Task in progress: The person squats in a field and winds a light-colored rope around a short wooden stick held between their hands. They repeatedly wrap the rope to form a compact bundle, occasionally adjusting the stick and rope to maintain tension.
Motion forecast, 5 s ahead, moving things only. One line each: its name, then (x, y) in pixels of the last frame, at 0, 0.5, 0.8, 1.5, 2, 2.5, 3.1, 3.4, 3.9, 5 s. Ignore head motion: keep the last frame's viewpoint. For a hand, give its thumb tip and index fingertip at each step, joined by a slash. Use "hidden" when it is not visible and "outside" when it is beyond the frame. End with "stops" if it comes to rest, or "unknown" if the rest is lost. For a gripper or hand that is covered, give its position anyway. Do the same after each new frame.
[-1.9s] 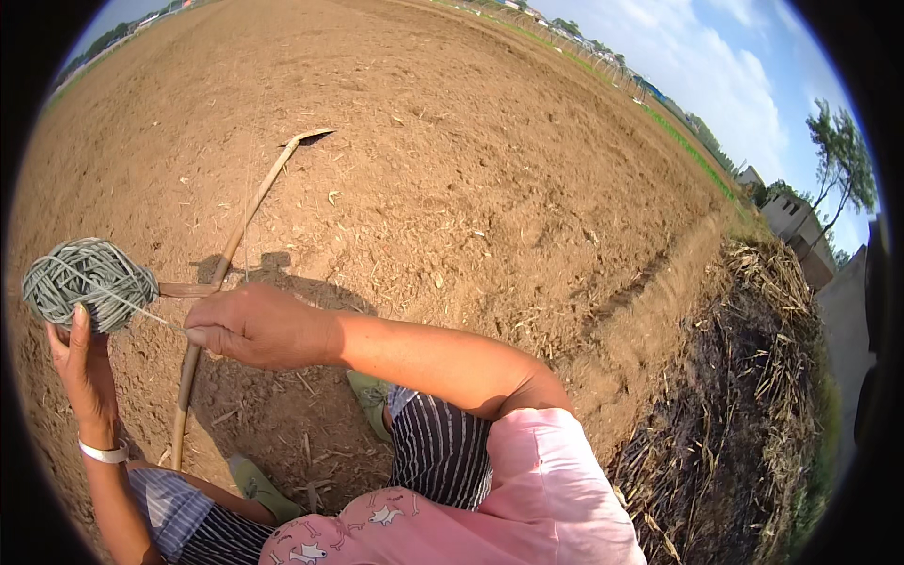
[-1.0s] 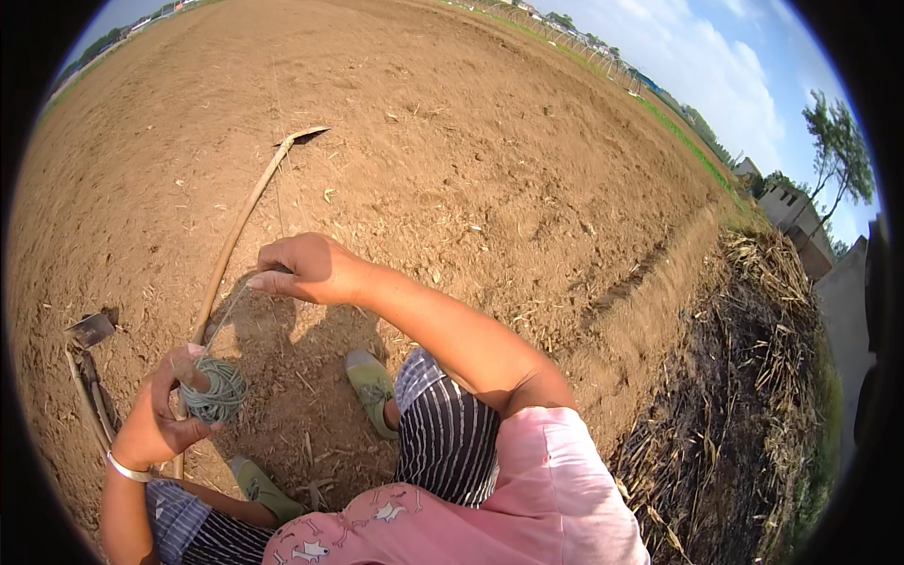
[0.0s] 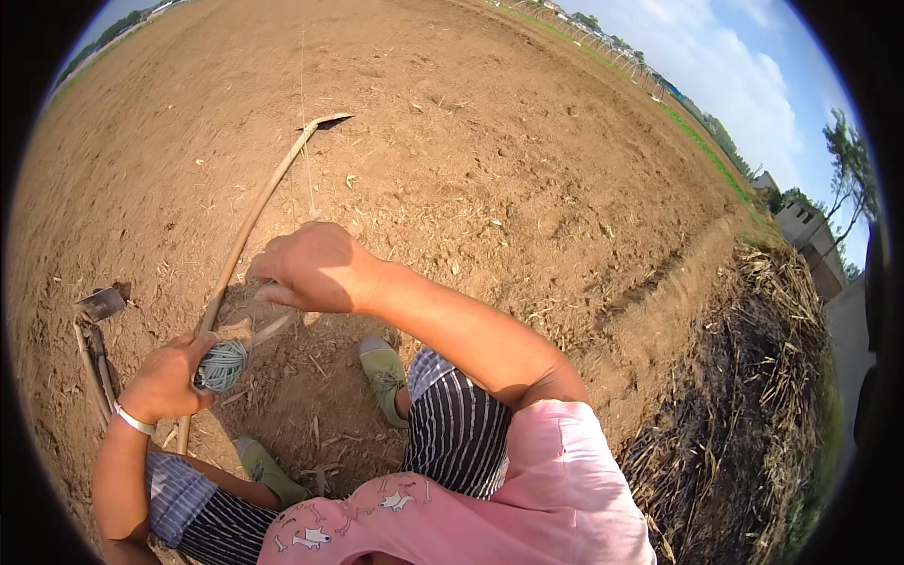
gray-green rope bundle on a wooden stick: (220, 367) (112, 266) (134, 289) (209, 352) (105, 271) (223, 367) (90, 263) (151, 305) (248, 397) (227, 342)
left hand: (207, 399)/(212, 339) (100, 295)/(84, 265) (95, 295)/(110, 269) (200, 389)/(179, 317) (71, 293)/(81, 268) (206, 396)/(211, 339) (75, 286)/(71, 263) (121, 307)/(128, 269) (240, 427)/(255, 361) (227, 380)/(221, 315)
right hand: (268, 298)/(275, 276) (241, 283)/(248, 279) (237, 317)/(238, 308) (275, 254)/(286, 251) (224, 338)/(229, 332) (260, 305)/(269, 284) (223, 332)/(233, 328) (258, 309)/(270, 302) (278, 309)/(287, 286) (281, 310)/(292, 288)

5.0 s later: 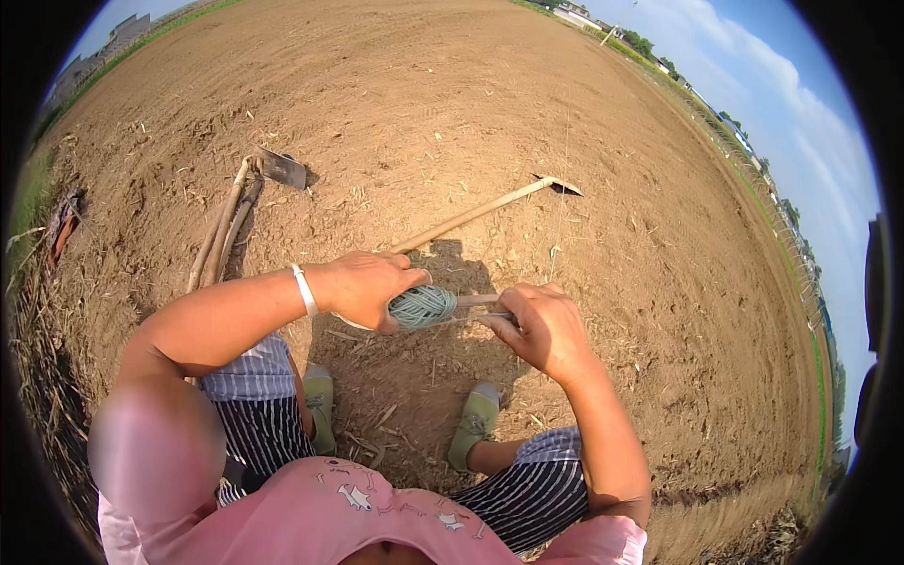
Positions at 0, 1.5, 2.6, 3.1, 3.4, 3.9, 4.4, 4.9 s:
gray-green rope bundle on a wooden stick: (420, 305) (428, 367) (419, 298) (457, 267) (460, 283) (468, 322) (450, 278) (349, 141)
left hand: (389, 329)/(426, 280) (400, 379)/(451, 332) (393, 321)/(425, 269) (460, 299)/(465, 231) (462, 316)/(457, 246) (462, 317)/(483, 270) (451, 272)/(454, 222) (342, 126)/(336, 120)
right hand: (490, 321)/(510, 313) (512, 308)/(530, 309) (491, 310)/(501, 304) (493, 272)/(486, 258) (465, 292)/(480, 276) (511, 299)/(480, 285) (492, 290)/(487, 284) (428, 348)/(420, 340)

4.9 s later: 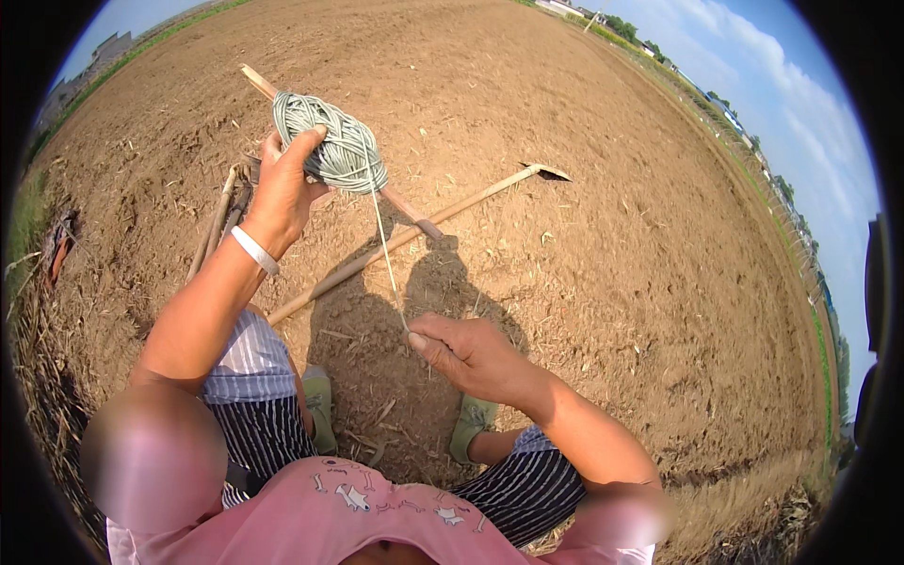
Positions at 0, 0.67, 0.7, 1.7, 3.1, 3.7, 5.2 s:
gray-green rope bundle on a wooden stick: (331, 143) (429, 350) (433, 365) (395, 268) (407, 308) (403, 182) (426, 355)
left hand: (324, 129)/(319, 124) (395, 354)/(442, 308) (397, 367)/(450, 324) (396, 279)/(407, 224) (374, 319)/(415, 280) (387, 185)/(388, 131) (390, 364)/(444, 322)
right hand: (419, 340)/(412, 333) (494, 309)/(506, 304) (494, 307)/(507, 303) (486, 303)/(498, 297) (496, 299)/(515, 296) (463, 285)/(452, 289) (481, 324)/(487, 319)

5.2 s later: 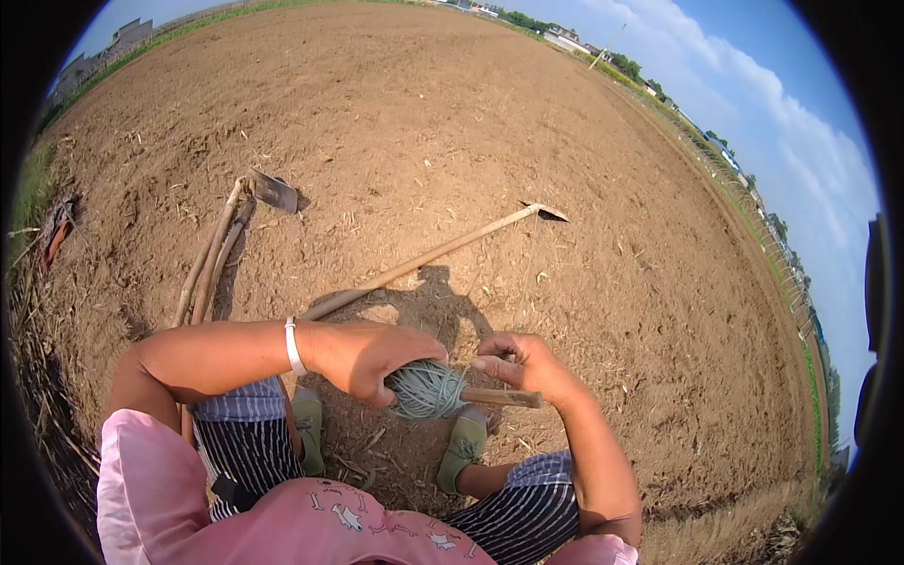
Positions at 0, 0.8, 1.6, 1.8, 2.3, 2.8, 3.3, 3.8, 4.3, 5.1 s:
gray-green rope bundle on a wooden stick: (422, 388) (381, 289) (386, 195) (352, 173) (389, 356) (443, 292) (446, 307) (425, 308) (402, 348) (349, 183)
left hand: (388, 396)/(443, 358) (376, 306)/(393, 251) (383, 212)/(367, 168) (330, 162)/(349, 157) (382, 372)/(408, 332) (433, 314)/(437, 258) (421, 276)/(420, 269) (398, 300)/(413, 242) (380, 365)/(400, 286) (308, 173)/(303, 151)
right hand: (478, 362)/(483, 356) (492, 347)/(506, 345) (482, 338)/(480, 335) (445, 365)/(443, 358) (495, 346)/(513, 343) (503, 311)/(495, 316) (465, 314)/(459, 305) (464, 320)/(445, 311) (450, 327)/(455, 325) (431, 340)/(437, 342)

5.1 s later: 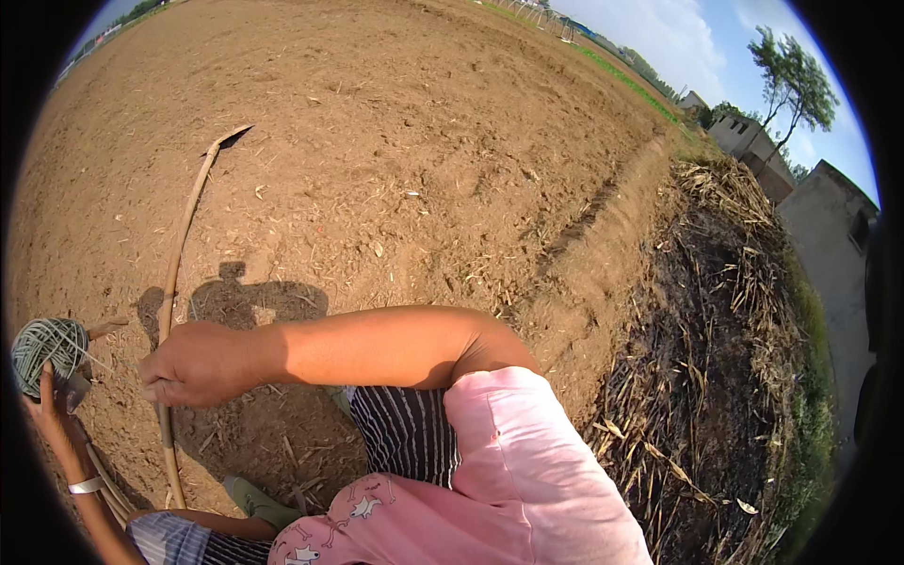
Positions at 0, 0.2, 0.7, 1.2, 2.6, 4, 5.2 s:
gray-green rope bundle on a wooden stick: (49, 357) (39, 360) (160, 399) (120, 362) (79, 355) (55, 349) (113, 337)
left hand: (45, 375)/(35, 363) (35, 389)/(36, 364) (152, 427)/(140, 370) (109, 389)/(87, 351) (79, 387)/(58, 362) (61, 376)/(45, 360) (121, 361)/(84, 311)
right hand: (159, 394)/(171, 384) (174, 409)/(180, 402) (193, 341)/(187, 324) (173, 327)/(183, 312) (167, 310)/(179, 306) (168, 325)/(187, 323) (165, 309)/(183, 315)

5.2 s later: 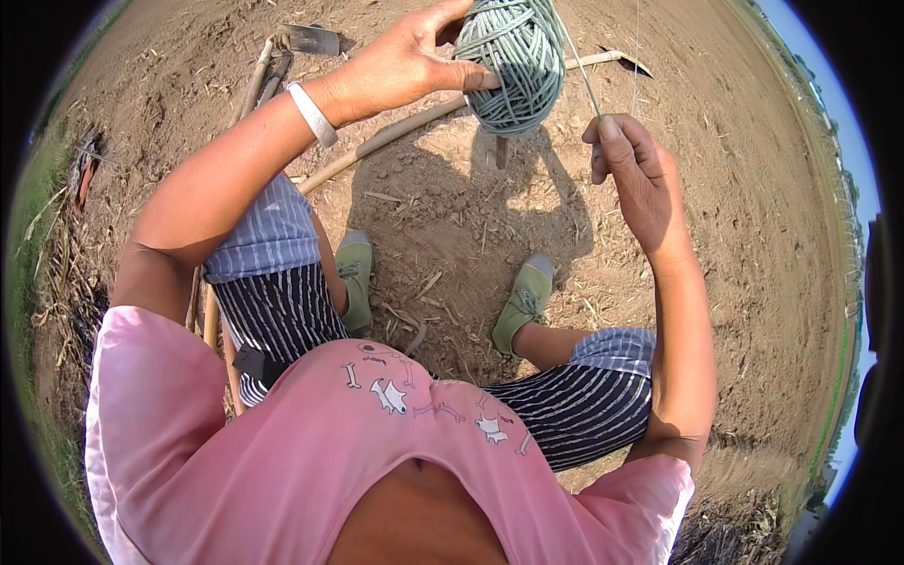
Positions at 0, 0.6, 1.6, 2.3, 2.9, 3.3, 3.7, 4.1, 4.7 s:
gray-green rope bundle on a wooden stick: (511, 59) outside (473, 249) (529, 122) (544, 147) (536, 96) (495, 67) outside (451, 123)
left hand: (490, 80)/(510, 9) outside (443, 242)/(509, 199) (541, 124)/(526, 84) (551, 143)/(563, 112) (519, 78)/(537, 32) (463, 45)/outside outside (467, 133)/(479, 81)
right hand: (599, 124)/(584, 142) (568, 122)/(558, 118) (580, 174)/(587, 173) (562, 136)/(565, 116) (569, 135)/(546, 141) (577, 132)/(564, 151) (622, 138)/(620, 157) (529, 169)/(525, 185) (576, 176)/(591, 178)

